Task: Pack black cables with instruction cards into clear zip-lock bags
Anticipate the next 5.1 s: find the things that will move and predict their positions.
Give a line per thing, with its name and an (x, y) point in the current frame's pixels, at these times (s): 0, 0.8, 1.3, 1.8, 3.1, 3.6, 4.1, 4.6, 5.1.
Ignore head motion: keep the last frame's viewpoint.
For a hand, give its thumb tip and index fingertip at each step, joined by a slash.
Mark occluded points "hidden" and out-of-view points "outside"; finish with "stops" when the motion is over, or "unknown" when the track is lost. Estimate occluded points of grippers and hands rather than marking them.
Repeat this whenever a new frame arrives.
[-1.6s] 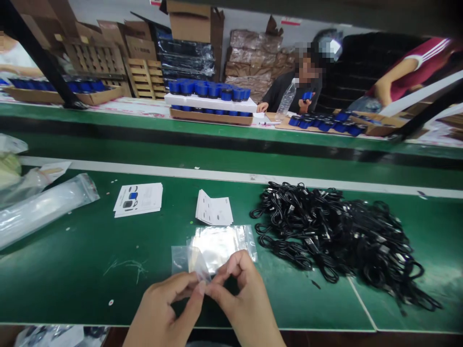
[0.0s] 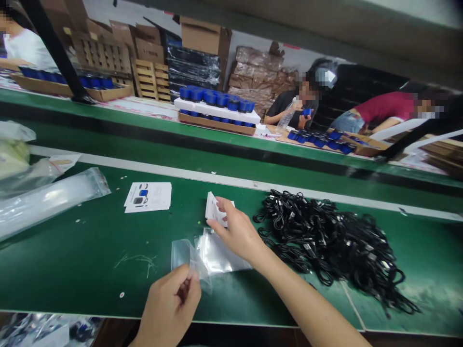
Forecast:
clear zip-lock bag: (188, 262) (178, 244) (180, 238) (186, 242) (186, 266) (193, 258) (191, 256) (191, 260) (194, 254)
folded instruction card: (217, 209) (209, 256) (200, 286) (223, 303) (183, 263) (191, 254) (191, 254) (190, 258) (192, 252)
coiled black cable: hidden hidden hidden hidden hidden (291, 263) (224, 282) stops
left hand: (196, 272)/(187, 298) (182, 248)/(188, 257) (176, 255)/(182, 259) (183, 257)/(181, 275) (205, 297)/(211, 306) (210, 272)/(206, 286) (206, 270)/(208, 282) (206, 287)/(212, 288) (203, 284)/(207, 290)
right hand: (213, 220)/(215, 199) (230, 268)/(217, 265) (206, 283)/(217, 258) (222, 295)/(215, 298) (206, 294)/(204, 296) (299, 262)/(295, 264) (230, 291)/(212, 278) (223, 284)/(220, 281) (224, 304)/(222, 274)

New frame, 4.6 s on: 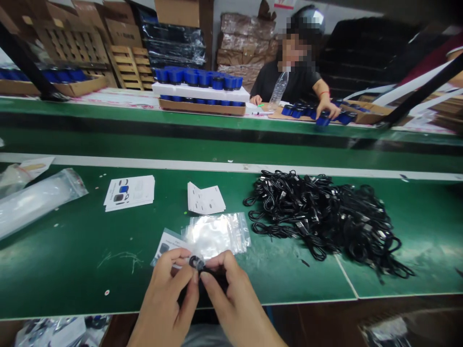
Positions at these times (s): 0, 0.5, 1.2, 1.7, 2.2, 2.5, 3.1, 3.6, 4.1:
clear zip-lock bag: (174, 253) (177, 247) (186, 263) (195, 292) (198, 284) (199, 287) (206, 286) (207, 292) (201, 293)
folded instruction card: (171, 251) (175, 245) (183, 262) (195, 294) (197, 288) (198, 290) (206, 293) (205, 302) (199, 298)
coiled black cable: (208, 271) (206, 273) (189, 267) (192, 292) (195, 289) (195, 291) (203, 295) (202, 309) (197, 300)
left hand: (190, 277)/(197, 277) (188, 275)/(193, 280) (194, 292)/(208, 287) (199, 296)/(200, 263) (193, 260)/(195, 270) (182, 263)/(185, 271) (191, 257)/(194, 262) (200, 283)/(205, 295) (195, 264)/(199, 278)
right hand: (208, 273)/(205, 270) (207, 293)/(204, 263) (199, 274)/(207, 272) (206, 284)/(196, 293) (219, 264)/(220, 277) (221, 262)/(224, 277) (217, 254)/(212, 265) (206, 292)/(201, 296) (212, 268)/(212, 284)

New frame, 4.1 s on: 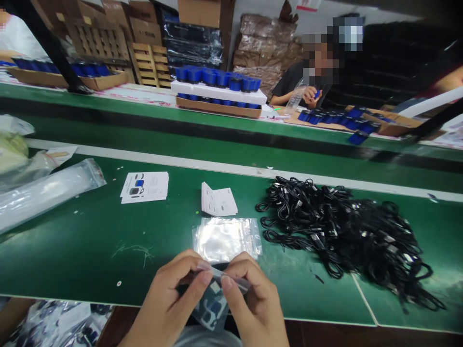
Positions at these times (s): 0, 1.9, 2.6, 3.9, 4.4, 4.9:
clear zip-lock bag: (227, 240) (204, 284) (194, 294) (191, 252) (181, 246) (180, 242)
right hand: (227, 273)/(226, 290) (225, 293)/(205, 285) (217, 285)/(225, 265) (211, 284)/(194, 271) (216, 245)/(210, 244) (220, 211)/(210, 204)

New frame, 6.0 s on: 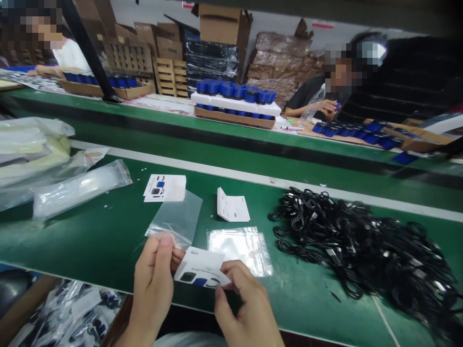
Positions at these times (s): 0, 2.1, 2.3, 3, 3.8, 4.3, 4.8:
clear zip-lock bag: (176, 219) hidden hidden (211, 253) (209, 254) (219, 255) (223, 263)
folded instruction card: (203, 269) hidden hidden (212, 250) (208, 252) (218, 251) (221, 258)
coiled black cable: hidden (354, 271) (360, 272) (293, 277) (238, 284) (231, 277) (221, 255)
right hand: (222, 293)/(213, 287) (273, 272)/(266, 263) (345, 261)/(337, 260) (290, 265)/(278, 276) (235, 292)/(231, 306) (229, 293)/(220, 295) (231, 281)/(234, 280)

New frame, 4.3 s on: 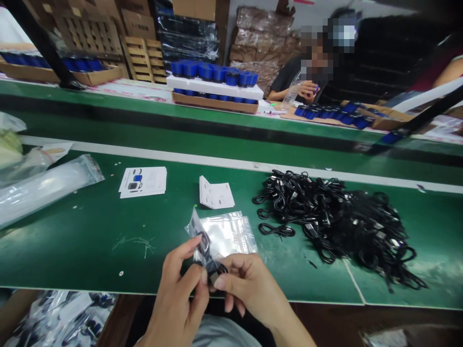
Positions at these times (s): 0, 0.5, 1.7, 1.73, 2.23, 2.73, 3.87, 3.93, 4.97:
clear zip-lock bag: (203, 243) (207, 251) (209, 285) (210, 287) (219, 280) (216, 287) (214, 293) (213, 296) (204, 297)
folded instruction card: (200, 239) (204, 246) (210, 291) (210, 293) (219, 284) (217, 291) (212, 307) (212, 306) (204, 301)
coiled black cable: (211, 262) (203, 243) (208, 294) (209, 297) (219, 283) (215, 292) (212, 311) (211, 311) (200, 302)
left hand: (198, 274)/(205, 286) (207, 294)/(216, 307) (223, 273)/(218, 270) (224, 273)/(218, 271) (207, 257)/(207, 263) (203, 260)/(198, 278) (206, 289)/(207, 284) (206, 283)/(208, 283) (202, 264)/(211, 272)
right hand: (211, 277)/(204, 281) (215, 266)/(218, 264) (219, 269)/(226, 279) (221, 267)/(226, 276) (230, 257)/(228, 267) (231, 260)/(233, 274) (223, 286)/(212, 293) (224, 279)/(213, 286) (220, 272)/(215, 282)

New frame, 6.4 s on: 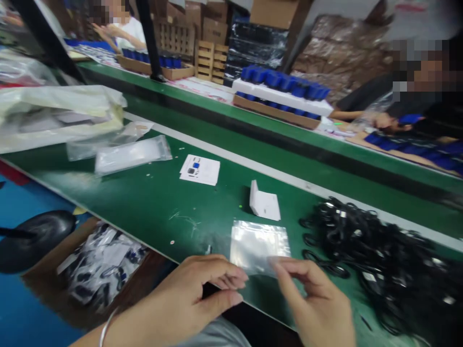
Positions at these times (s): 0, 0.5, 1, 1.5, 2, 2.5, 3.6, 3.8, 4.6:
clear zip-lock bag: (257, 270) (254, 242) (255, 244) (253, 233) (231, 229) (232, 226) (235, 204) (241, 212) (244, 227)
folded instruction card: (264, 202) (264, 202) (264, 202) (264, 202) (264, 202) (261, 199) (240, 259) (243, 266) (257, 276)
left hand: (237, 292)/(250, 282) (261, 266)/(262, 270) (250, 257)/(260, 269) (250, 254)/(241, 274) (223, 237)/(218, 257) (225, 237)/(216, 257) (225, 226)/(225, 238) (229, 228)/(226, 247) (248, 258)/(247, 280)
right hand: (278, 267)/(280, 273) (253, 263)/(279, 269) (253, 267)/(260, 258) (261, 262)/(248, 260) (264, 228)/(265, 211) (264, 213)/(258, 199) (233, 269)/(237, 256) (239, 270)/(236, 282) (269, 280)/(261, 274)

